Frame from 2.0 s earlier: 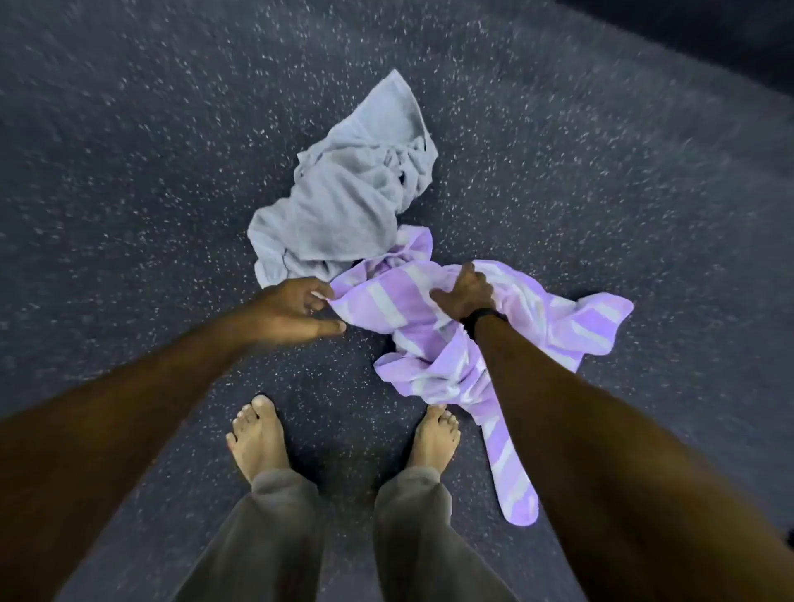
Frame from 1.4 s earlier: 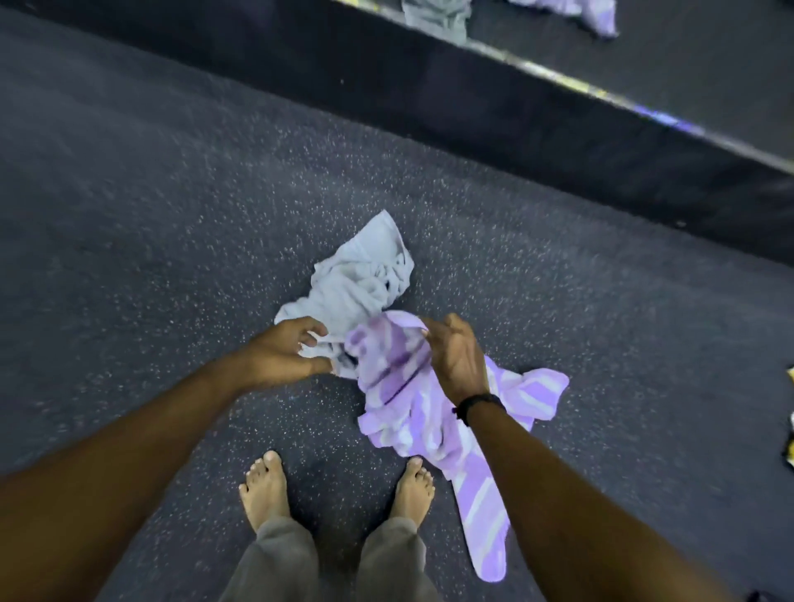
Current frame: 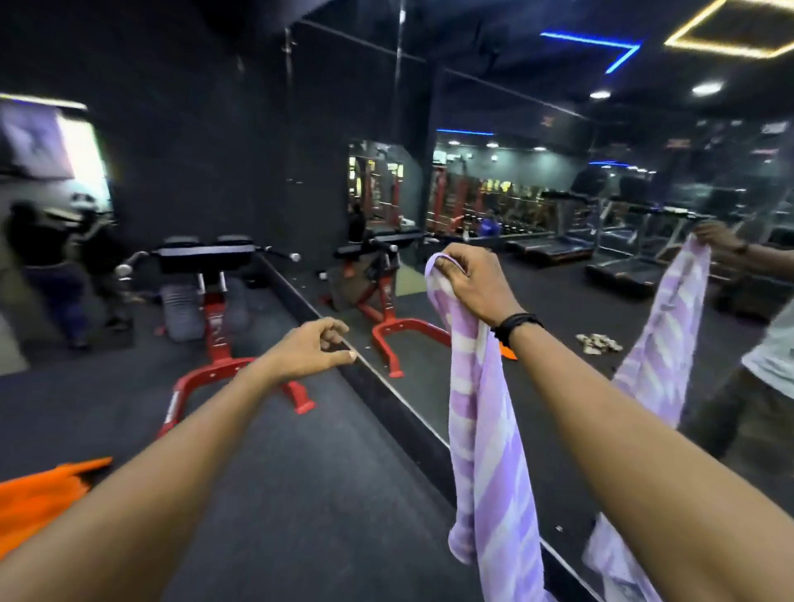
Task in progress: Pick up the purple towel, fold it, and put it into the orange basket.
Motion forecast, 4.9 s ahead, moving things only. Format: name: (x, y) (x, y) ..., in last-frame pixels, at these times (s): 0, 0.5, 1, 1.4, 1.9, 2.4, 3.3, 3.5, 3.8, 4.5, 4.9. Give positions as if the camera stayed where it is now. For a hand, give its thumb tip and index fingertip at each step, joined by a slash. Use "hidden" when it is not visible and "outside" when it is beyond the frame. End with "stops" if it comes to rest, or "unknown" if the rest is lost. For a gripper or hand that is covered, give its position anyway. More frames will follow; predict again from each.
purple and white striped towel: (490, 447) (272, 451) outside outside outside outside outside outside outside outside outside
left hand: (354, 357)/(349, 335) (89, 390)/(79, 370) outside outside outside outside outside outside outside outside outside
right hand: (439, 263)/(451, 277) (206, 279)/(219, 294) outside outside outside outside outside outside outside outside outside

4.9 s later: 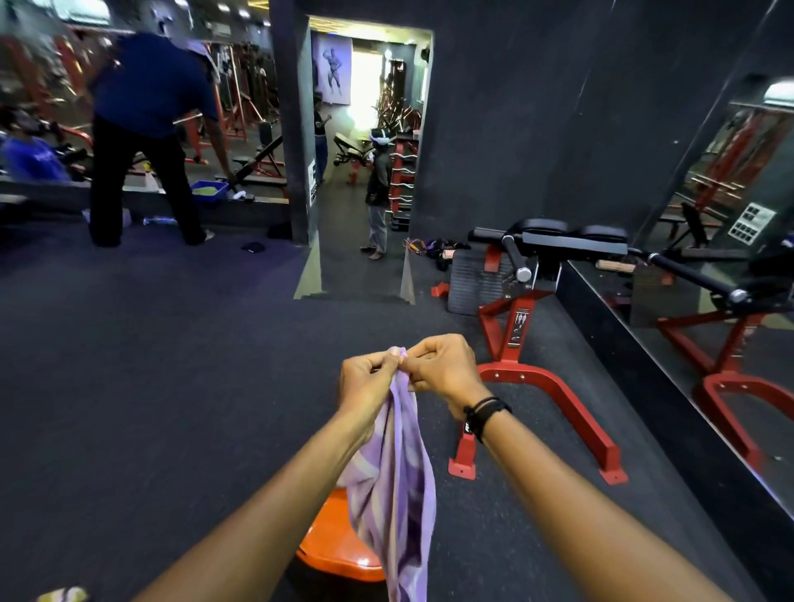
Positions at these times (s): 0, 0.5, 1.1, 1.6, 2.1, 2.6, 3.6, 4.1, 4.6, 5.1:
purple and white striped towel: (392, 478) (417, 446) (388, 365) (362, 384) (346, 388) (347, 385) (385, 376) (385, 411) (382, 396) (376, 381)
left hand: (404, 353)/(414, 357) (412, 343)/(421, 337) (352, 216)/(361, 207) (240, 223)/(245, 216) (368, 207)/(382, 202) (276, 197)/(286, 187) (299, 317)/(289, 328) (335, 328)/(305, 328) (316, 294)/(313, 289) (270, 228)/(275, 237)
right hand: (398, 358)/(402, 368) (418, 309)/(426, 316) (455, 401)/(461, 394) (516, 233)/(519, 251) (367, 288)/(382, 260) (412, 356)/(438, 348) (476, 308)/(477, 324) (454, 313)/(457, 310) (476, 294)/(469, 292) (484, 259)/(481, 259)

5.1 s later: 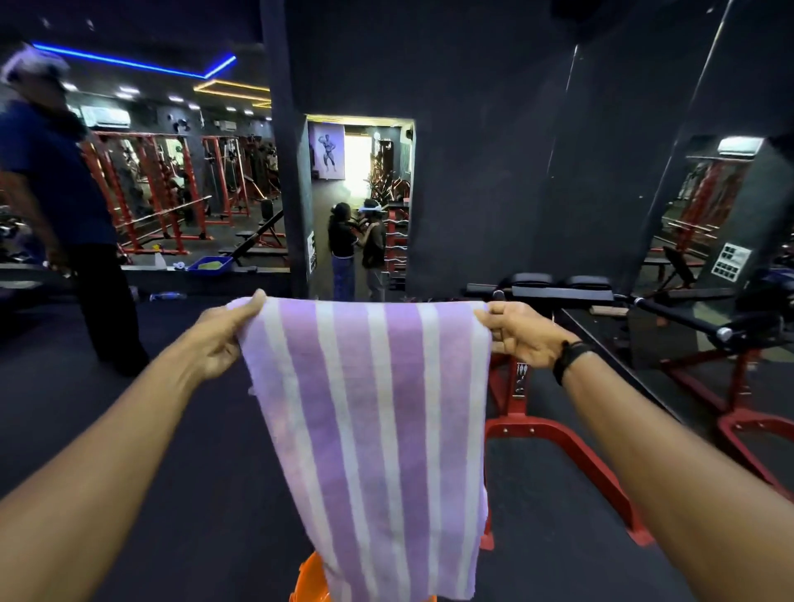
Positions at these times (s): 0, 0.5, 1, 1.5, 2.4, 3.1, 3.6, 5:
purple and white striped towel: (378, 441) (380, 433) (387, 405) (387, 431) (386, 396) (394, 433) (394, 441) (416, 382)
left hand: (278, 306)/(282, 312) (291, 300)/(290, 301) (299, 295)/(296, 281) (300, 330)/(297, 299) (319, 358)/(317, 357) (311, 372)/(298, 326) (313, 396)/(312, 380) (335, 352)/(335, 328)
right hand: (469, 320)/(466, 320) (478, 301)/(471, 300) (480, 305)/(472, 289) (485, 333)/(486, 303) (477, 360)/(466, 351) (471, 369)/(475, 335) (488, 370)/(485, 350) (489, 325)/(493, 308)

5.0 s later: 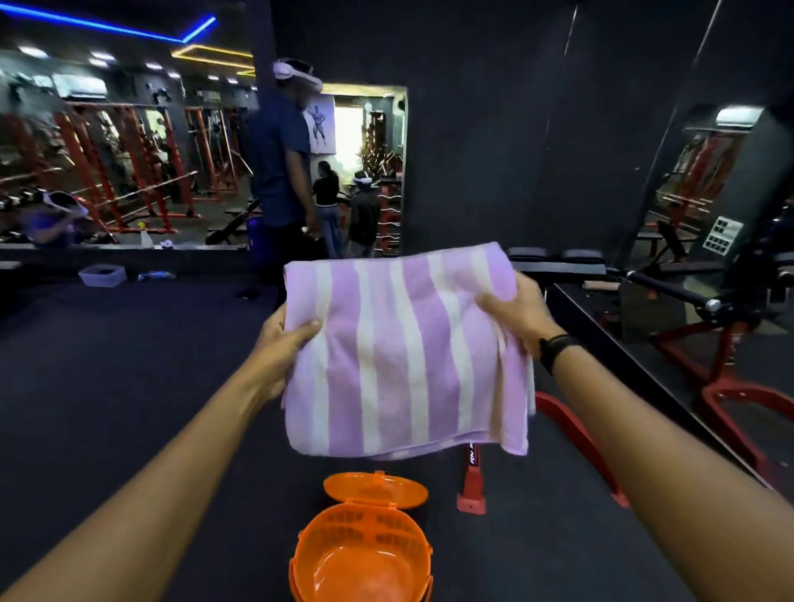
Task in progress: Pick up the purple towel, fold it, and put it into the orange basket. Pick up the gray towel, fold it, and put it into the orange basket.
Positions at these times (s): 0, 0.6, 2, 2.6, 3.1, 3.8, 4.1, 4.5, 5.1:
purple and white striped towel: (407, 354) (372, 330) (377, 356) (387, 362) (412, 417) (400, 514) (364, 533) (362, 545) (362, 545)
left hand: (324, 325)/(323, 301) (347, 306)/(345, 299) (280, 305)/(277, 329) (289, 328)/(284, 327) (306, 399)/(295, 391) (306, 482)/(305, 473) (313, 511)/(311, 504) (335, 489)/(330, 480) (396, 307)/(390, 299)
right hand: (480, 296)/(485, 278) (398, 326)/(408, 282) (464, 350)/(444, 307) (467, 338)/(456, 309) (433, 381)/(430, 364) (397, 484)/(408, 471) (391, 511)/(400, 499) (399, 482)/(410, 470) (484, 303)/(496, 293)

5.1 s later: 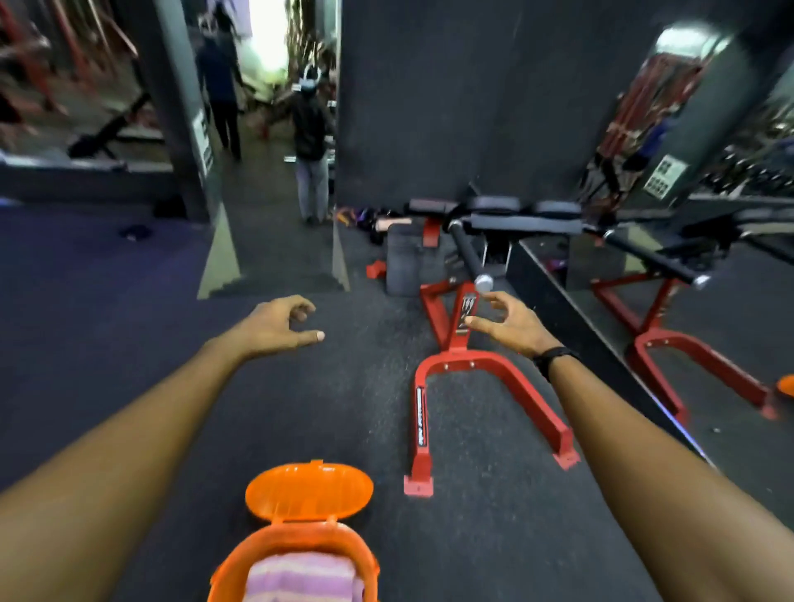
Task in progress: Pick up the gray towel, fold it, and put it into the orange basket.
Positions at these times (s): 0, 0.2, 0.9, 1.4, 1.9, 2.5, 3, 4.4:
left hand: (327, 330)/(317, 307) (375, 259)/(361, 233) (747, 320)/(742, 273) unknown
right hand: (472, 318)/(486, 295) (553, 271)/(570, 248) outside unknown

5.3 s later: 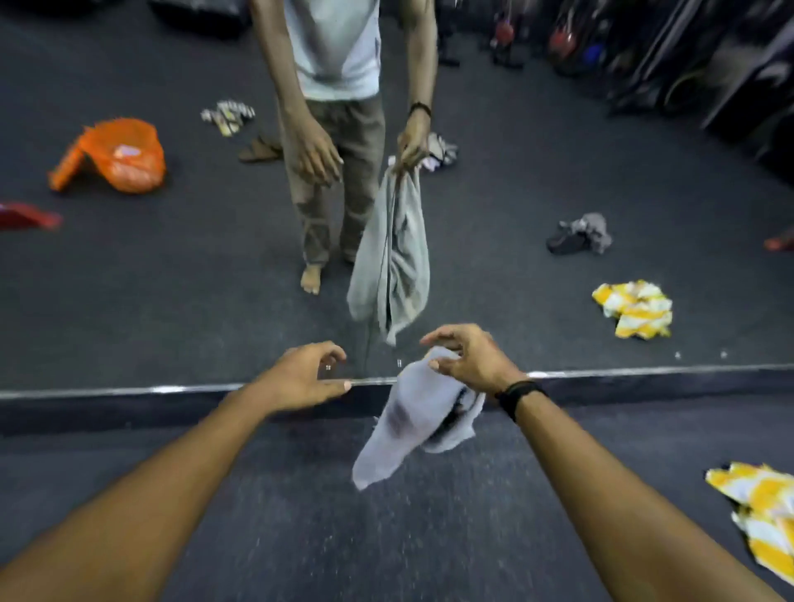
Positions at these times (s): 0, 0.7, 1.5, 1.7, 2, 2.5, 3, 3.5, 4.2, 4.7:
gray towel: (419, 412) (328, 344) hidden hidden hidden hidden hidden hidden hidden hidden
right hand: (431, 365)/(423, 350) outside unknown

